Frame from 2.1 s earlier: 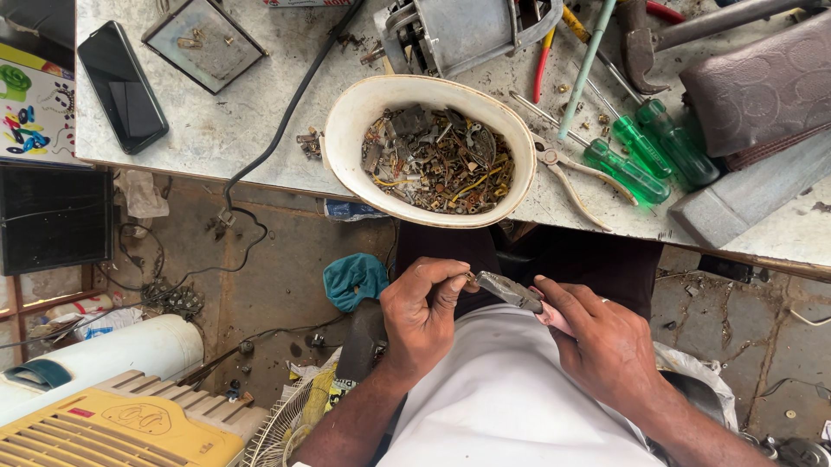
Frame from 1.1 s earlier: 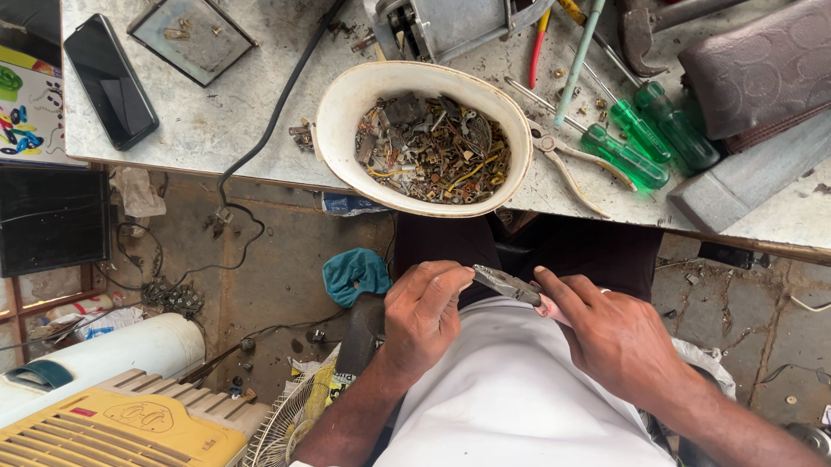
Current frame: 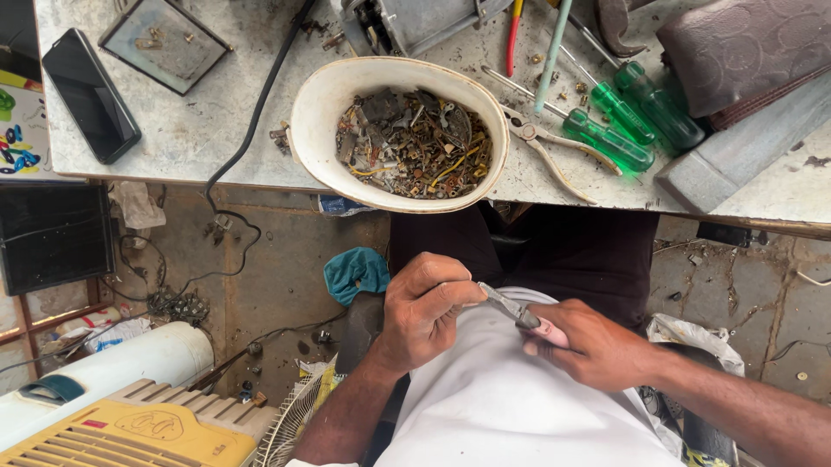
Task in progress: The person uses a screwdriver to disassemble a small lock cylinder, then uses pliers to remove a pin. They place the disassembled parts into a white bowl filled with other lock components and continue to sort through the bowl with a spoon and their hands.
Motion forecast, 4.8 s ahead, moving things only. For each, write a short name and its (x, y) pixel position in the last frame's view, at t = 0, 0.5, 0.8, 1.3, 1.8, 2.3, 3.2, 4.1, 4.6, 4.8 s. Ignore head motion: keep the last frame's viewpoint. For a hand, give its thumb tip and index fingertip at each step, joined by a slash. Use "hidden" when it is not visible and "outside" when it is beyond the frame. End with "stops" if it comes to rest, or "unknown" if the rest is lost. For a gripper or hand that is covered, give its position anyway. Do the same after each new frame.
pink-handled pliers: (534, 323) (554, 314) (534, 308) (531, 306) (530, 305) (529, 304) (521, 298) (524, 289) (529, 287) (530, 294)
small brass lock part: (480, 288) (435, 269) (466, 271) (474, 266) (475, 263) (475, 265) (469, 275) (467, 276) (474, 270) (478, 271)
left hand: (478, 294)/(480, 293) (438, 263)/(441, 264) (458, 269)/(463, 263) (470, 265)/(465, 262) (473, 274)/(476, 262) (481, 277)/(470, 277) (499, 290)/(466, 291) (493, 285)/(461, 297) (480, 275)/(477, 275) (477, 273)/(478, 280)
right hand: (533, 351)/(533, 341) (536, 350)/(556, 363) (520, 336)/(527, 322) (528, 330)/(526, 315) (531, 325)/(530, 297) (520, 325)/(535, 317) (534, 317)/(520, 291) (529, 300)/(532, 269) (533, 301)/(536, 271) (542, 311)/(536, 279)

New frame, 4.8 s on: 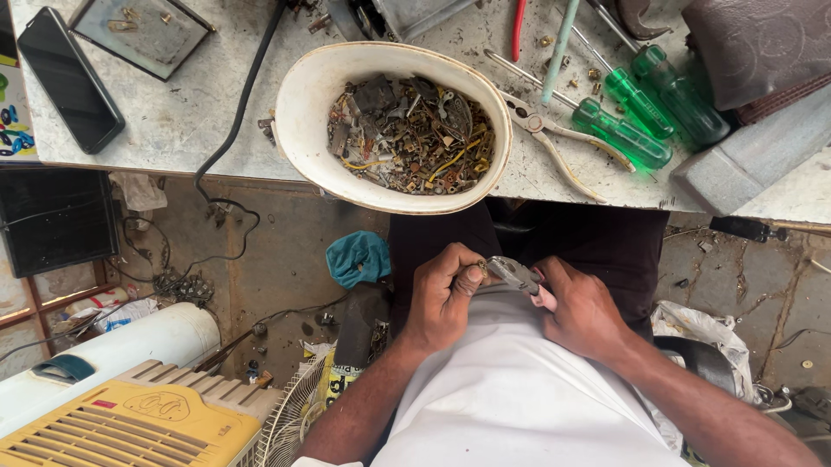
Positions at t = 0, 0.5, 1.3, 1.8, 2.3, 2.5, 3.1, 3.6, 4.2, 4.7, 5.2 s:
pink-handled pliers: (535, 287) (539, 283) (541, 277) (558, 284) (557, 313) (561, 313) (573, 306) (579, 299) (577, 294) (556, 309) (546, 321)
small brass lock part: (482, 263) (481, 267) (475, 263) (500, 265) (503, 289) (509, 286) (524, 277) (534, 267) (534, 261) (504, 278) (491, 292)
left hand: (481, 266)/(482, 273) (480, 267)/(475, 276) (468, 262)/(471, 282) (426, 259)/(431, 275) (489, 280)/(489, 295) (479, 279)/(480, 298) (155, 114)/(137, 109) (145, 59)/(129, 62) (259, 144)/(244, 128) (331, 258)/(329, 263) (485, 307)/(482, 292)
right hand: (547, 305)/(542, 271) (552, 303)/(546, 267) (552, 294)/(548, 266) (565, 293)/(567, 270) (563, 330)/(561, 303) (575, 335)/(565, 308) (556, 323)/(562, 301) (560, 314)/(566, 294) (555, 313)/(568, 293) (544, 333)/(551, 312) (526, 349)/(537, 329)

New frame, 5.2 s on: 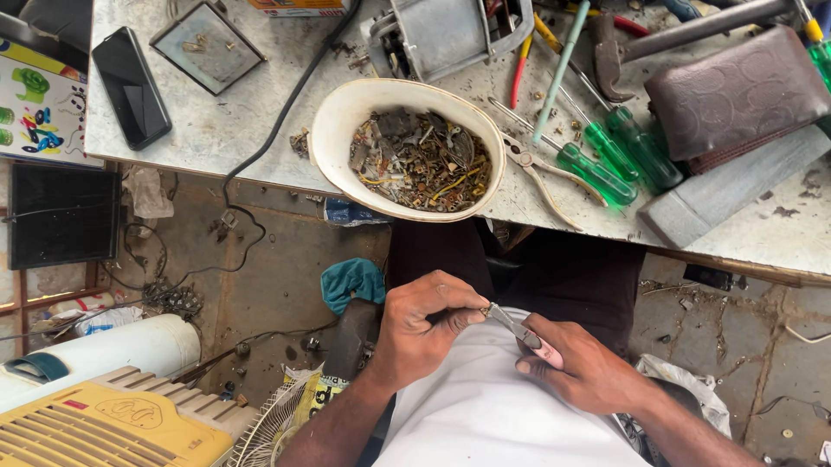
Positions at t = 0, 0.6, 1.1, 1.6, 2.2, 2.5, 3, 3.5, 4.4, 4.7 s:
pink-handled pliers: (536, 342) (534, 340) (536, 338) (536, 331) (537, 326) (536, 329) (549, 311) (549, 311) (553, 315) (553, 319)
small brass lock part: (488, 307) (476, 298) (481, 300) (484, 301) (482, 289) (485, 291) (485, 296) (488, 295) stops
left hand: (482, 317)/(481, 302) (474, 303)/(477, 296) (477, 306)/(479, 295) (480, 310)/(483, 295) (486, 301)/(483, 285) (488, 301)/(486, 287) (480, 298)/(481, 288) (488, 302)/(476, 294) (490, 306)/(482, 298) (494, 313)/(484, 299)
right hand: (517, 367)/(527, 350) (519, 365)/(517, 342) (521, 360)/(514, 321) (540, 349)/(534, 317) (542, 341)/(541, 310) (525, 344)/(520, 303) (560, 326)/(559, 270) (562, 322)/(558, 266) (563, 316)/(564, 275) (557, 327)/(566, 294)

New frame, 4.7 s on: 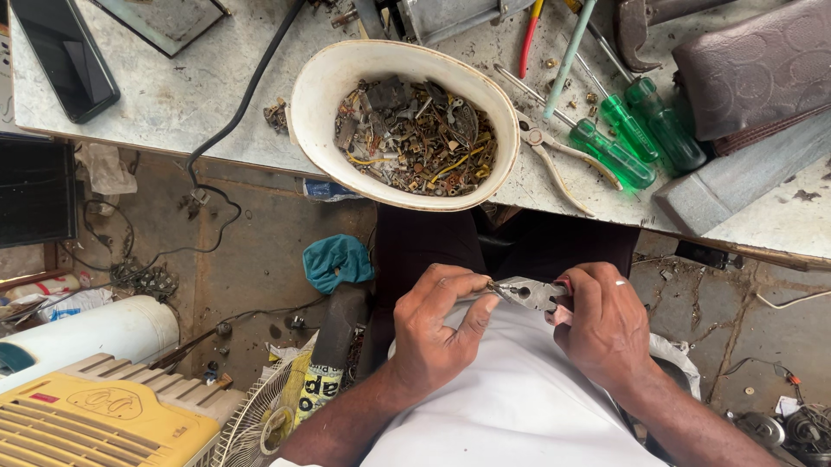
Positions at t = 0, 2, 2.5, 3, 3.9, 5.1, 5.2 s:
pink-handled pliers: (553, 300) hidden hidden hidden (584, 322) (572, 374) (570, 373)

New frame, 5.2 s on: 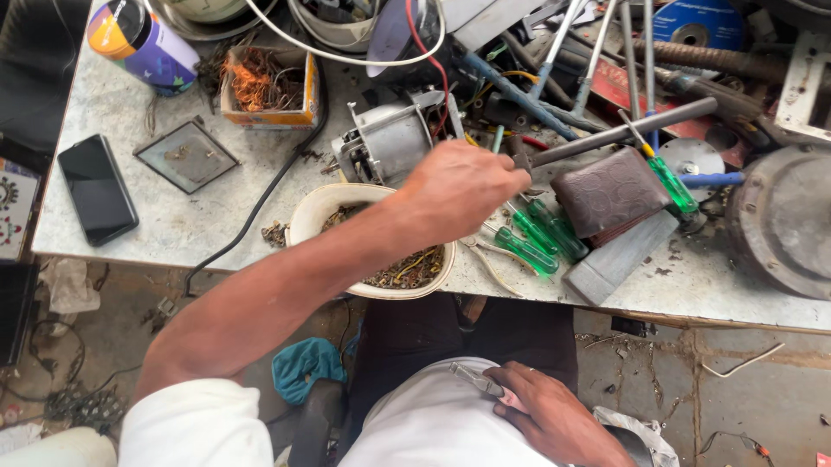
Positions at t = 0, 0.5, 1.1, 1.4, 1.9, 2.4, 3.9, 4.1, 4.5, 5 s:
pink-handled pliers: (499, 390) (627, 341) (615, 166) stops
bent piece of wire: hidden hidden hidden hidden hidden hidden (391, 202) (415, 221) (465, 312) (518, 354)
left hand: (490, 190)/(507, 188) (318, 256)/(312, 248) (342, 316)/(332, 309) (299, 280)/(290, 280) (263, 219)/(260, 210) (269, 222)/(271, 217) (272, 223)/(272, 215) (253, 227)/(247, 221) (420, 341)/(411, 316) (479, 365)/(482, 352)
right hand: (499, 412)/(492, 372) (591, 352)/(599, 306) (593, 180)/(615, 162) (527, 209)/(527, 177) (452, 246)/(435, 244) (439, 233)/(425, 230) (398, 219)/(385, 202) (422, 228)/(411, 218) (476, 302)/(471, 297) (529, 353)/(530, 346)

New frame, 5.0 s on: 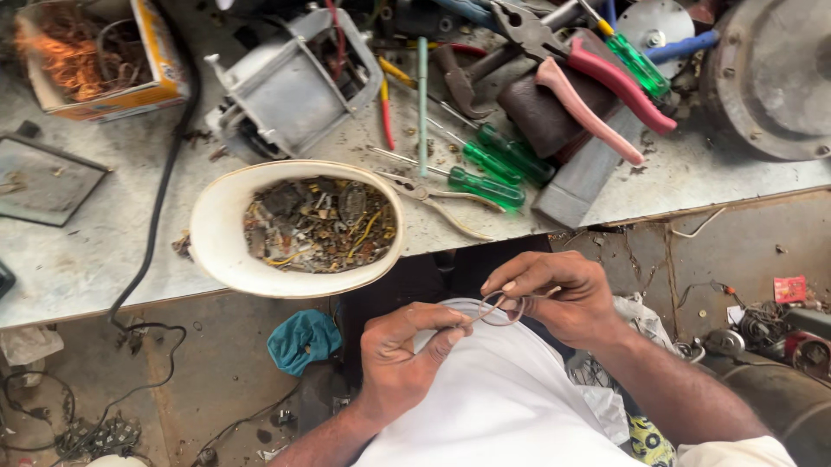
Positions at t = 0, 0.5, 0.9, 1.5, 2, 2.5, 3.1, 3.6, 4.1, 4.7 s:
bent piece of wire: (500, 309) (502, 294) (502, 294) (502, 290) hidden hidden hidden hidden hidden hidden
wooden cabinet door: hidden hidden hidden hidden hidden (657, 237) (701, 279) stops
left hand: (461, 335)/(461, 321) (454, 315)/(459, 301) (456, 307)/(460, 296) (467, 318)/(469, 310) (476, 320)/(476, 309) (469, 315)/(470, 307) (507, 317)/(505, 307) (519, 315)/(515, 303) (499, 305)/(494, 296) (510, 387)/(499, 361)
right hand: (512, 302)/(510, 295) (502, 303)/(507, 293) (506, 310)/(510, 298) (513, 301)/(507, 292) (577, 284)/(575, 275) (600, 258)/(600, 250) (601, 372)/(601, 372) (638, 223)/(639, 212) (637, 134)/(640, 122) (597, 298)/(583, 275)

